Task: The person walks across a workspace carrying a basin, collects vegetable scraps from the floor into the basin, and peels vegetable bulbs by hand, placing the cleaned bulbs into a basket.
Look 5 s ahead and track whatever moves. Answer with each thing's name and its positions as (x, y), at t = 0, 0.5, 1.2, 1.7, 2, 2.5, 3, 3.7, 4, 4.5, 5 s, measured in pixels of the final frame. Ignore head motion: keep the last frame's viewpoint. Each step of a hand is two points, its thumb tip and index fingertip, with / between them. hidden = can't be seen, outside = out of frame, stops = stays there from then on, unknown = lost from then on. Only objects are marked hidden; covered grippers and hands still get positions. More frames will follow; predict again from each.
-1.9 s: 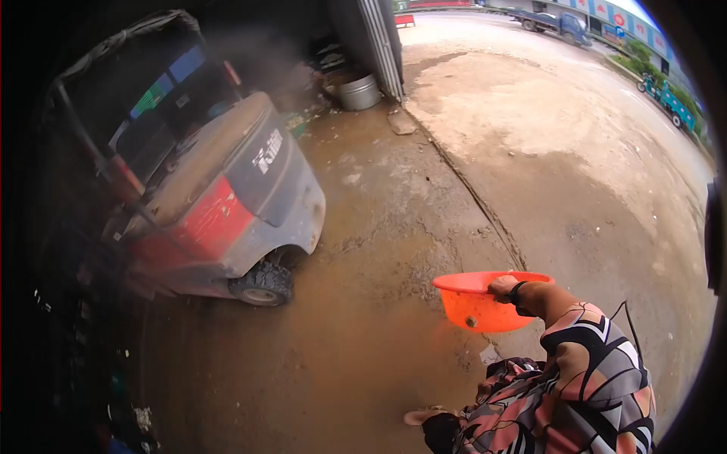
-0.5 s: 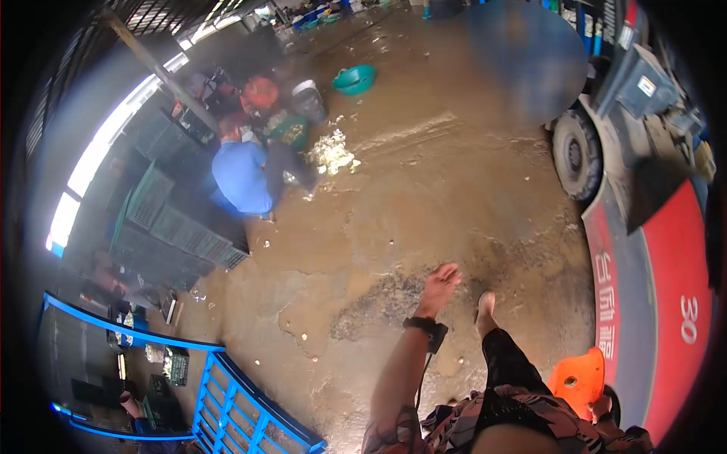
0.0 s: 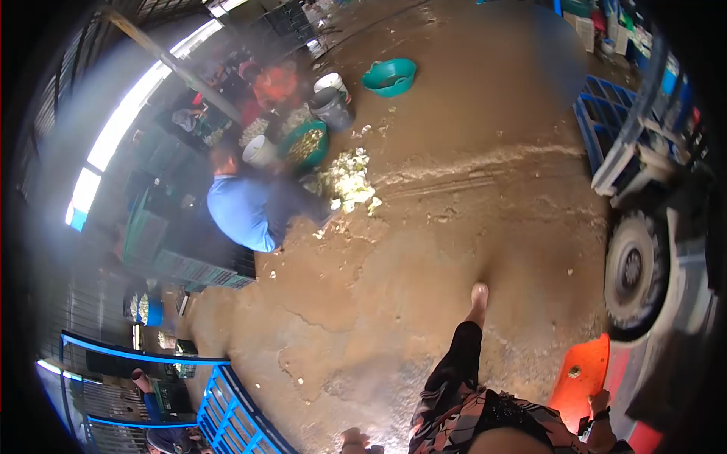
orange plastic basin: (580, 381) (573, 149) (492, 20) (483, 1) outside outside outside outside outside outside outside
left hand: (366, 432)/(361, 433) (473, 63)/(474, 64) (424, 51)/(422, 53) (435, 8)/(436, 10) (420, 6)/(420, 8) outside outside outside outside outside (442, 2)/(441, 3)
right hand: (590, 393)/(598, 392) (587, 158)/(590, 157) (478, 29)/(479, 29) (478, 3)/(479, 3) outside outside outside outside outside outside outside

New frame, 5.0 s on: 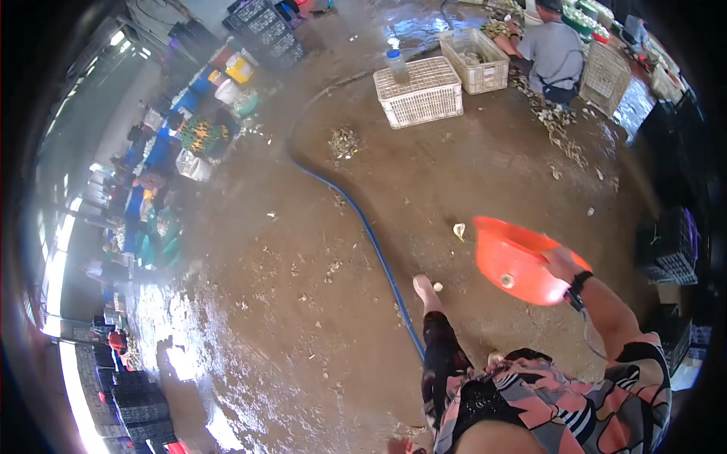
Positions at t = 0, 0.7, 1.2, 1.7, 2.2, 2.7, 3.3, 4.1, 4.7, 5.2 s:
orange plastic basin: (525, 261) (317, 103) (297, 65) (337, 17) (369, 5) outside outside (463, 2) stops
left hand: (410, 430)/(405, 429) (298, 125)/(305, 127) (292, 71)/(292, 72) (326, 18)/(324, 19) outside/(360, 0) outside outside outside (508, 3)/(511, 4) outside
right hand: (543, 259)/(546, 254) (310, 95)/(312, 93) (364, 19)/(366, 20) (401, 20)/(401, 22) outside (440, 13)/(437, 14) outside outside (513, 3)/(513, 6) outside

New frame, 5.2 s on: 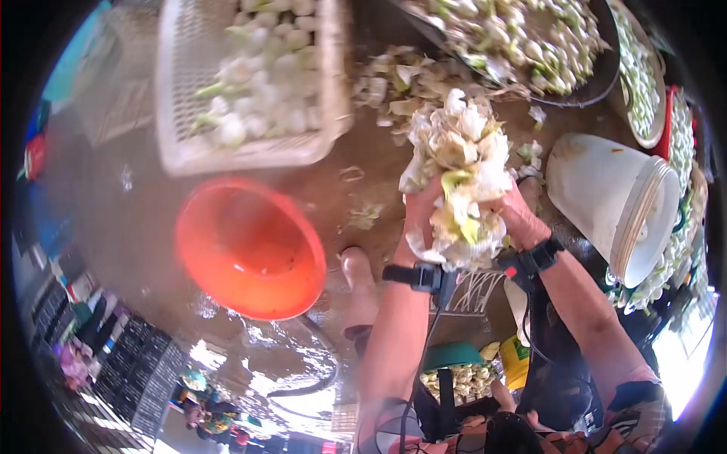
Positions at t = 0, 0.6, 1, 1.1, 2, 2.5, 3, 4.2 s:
bunch of garlic peels: (458, 176) (268, 218) (282, 214) (282, 214) (282, 214) hidden hidden hidden
bunch of garlic peels: (403, 85) (403, 85) (455, 141) (460, 124) (439, 132) (273, 223) (245, 221) (245, 221)
left hand: (443, 195)/(446, 178) (262, 235)/(259, 229) (431, 152)/(442, 158) (430, 134)/(445, 135) (415, 148)/(407, 143) (264, 237)/(258, 234) (442, 166)/(436, 171) (423, 146)/(422, 139)
right hand: (468, 206)/(461, 180) (395, 188)/(393, 171) (473, 160)/(458, 161) (477, 141)/(460, 141) (446, 126)/(442, 117) (399, 181)/(400, 161) (482, 148)/(497, 136) (409, 150)/(427, 117)

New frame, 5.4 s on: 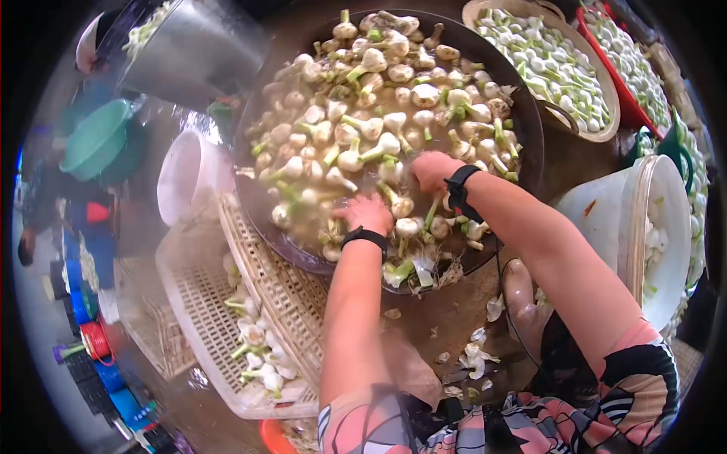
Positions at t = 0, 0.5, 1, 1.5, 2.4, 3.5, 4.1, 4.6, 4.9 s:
garlic bulb with green stem: hidden (415, 253) (416, 374) (414, 346) (465, 326) (386, 363) (435, 339) (457, 346) (475, 328)
left hand: (382, 214)/(372, 194) (398, 266)/(389, 246) (392, 369)/(381, 349) (396, 342)/(393, 330) (427, 338)/(408, 305) (341, 368)/(382, 340) (436, 362)/(426, 350) (429, 357)/(428, 356) (419, 343)/(414, 326)
right hand: (427, 188)/(422, 180) (415, 273)/(419, 232) (414, 396)/(410, 379) (414, 390)/(416, 337) (485, 330)/(467, 293) (455, 327)/(456, 318) (445, 324)/(433, 310) (471, 329)/(455, 319) (502, 315)/(471, 295)

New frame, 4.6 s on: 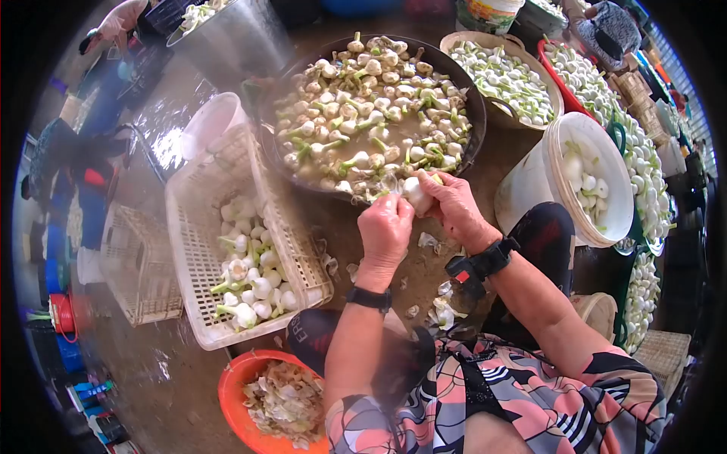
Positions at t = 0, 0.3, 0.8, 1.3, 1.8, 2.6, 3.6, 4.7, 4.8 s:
garlic bulb with green stem: (418, 193) (430, 182) (419, 182) (436, 163) (342, 132) hidden hidden hidden hidden
garlic bulb with green stem: hidden hidden hidden hidden hidden (349, 141) (349, 205) (387, 207) (381, 207)
left hand: (398, 199)/(397, 205) (390, 200)/(386, 191) (414, 202)/(410, 209) (396, 216)/(401, 209) (399, 231)/(398, 220) (388, 201)/(373, 193) (344, 209)/(339, 198) (371, 224)/(381, 215) (375, 220)/(385, 214)
right hand: (425, 172)/(415, 177) (445, 161)/(424, 159) (426, 167)/(417, 166) (450, 145)/(426, 141) (343, 116)/(334, 121) (361, 134)/(361, 135) (354, 222)/(341, 184) (391, 180)/(385, 183) (394, 196)/(391, 182)

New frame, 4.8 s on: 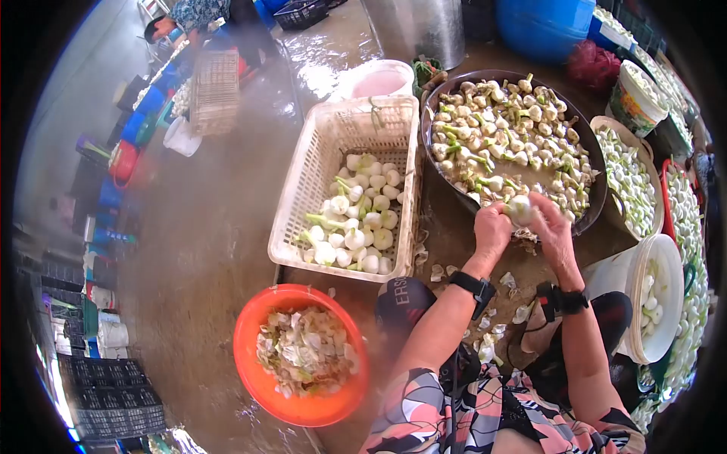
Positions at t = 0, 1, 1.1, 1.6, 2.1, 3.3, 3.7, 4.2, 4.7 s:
garlic bulb with green stem: (519, 210) (535, 234) (532, 235) (594, 209) (440, 174) hidden hidden hidden hidden
garlic bulb with green stem: hidden hidden hidden hidden hidden (513, 220) (515, 228) (526, 219) (586, 214)
left hand: (509, 217)/(518, 217) (531, 242)/(524, 247) (529, 240)/(522, 244) (531, 271)/(524, 268) (503, 213)/(498, 216) (507, 218)/(503, 211) (511, 218)/(508, 215) (513, 220)/(516, 212) (515, 231)/(518, 224)
right hand: (534, 205)/(533, 196) (539, 220)/(535, 215) (543, 218)/(534, 216) (607, 202)/(592, 190) (476, 149)/(455, 152) (516, 229)/(512, 203) (518, 244)/(513, 215) (534, 205)/(533, 200) (591, 195)/(574, 189)

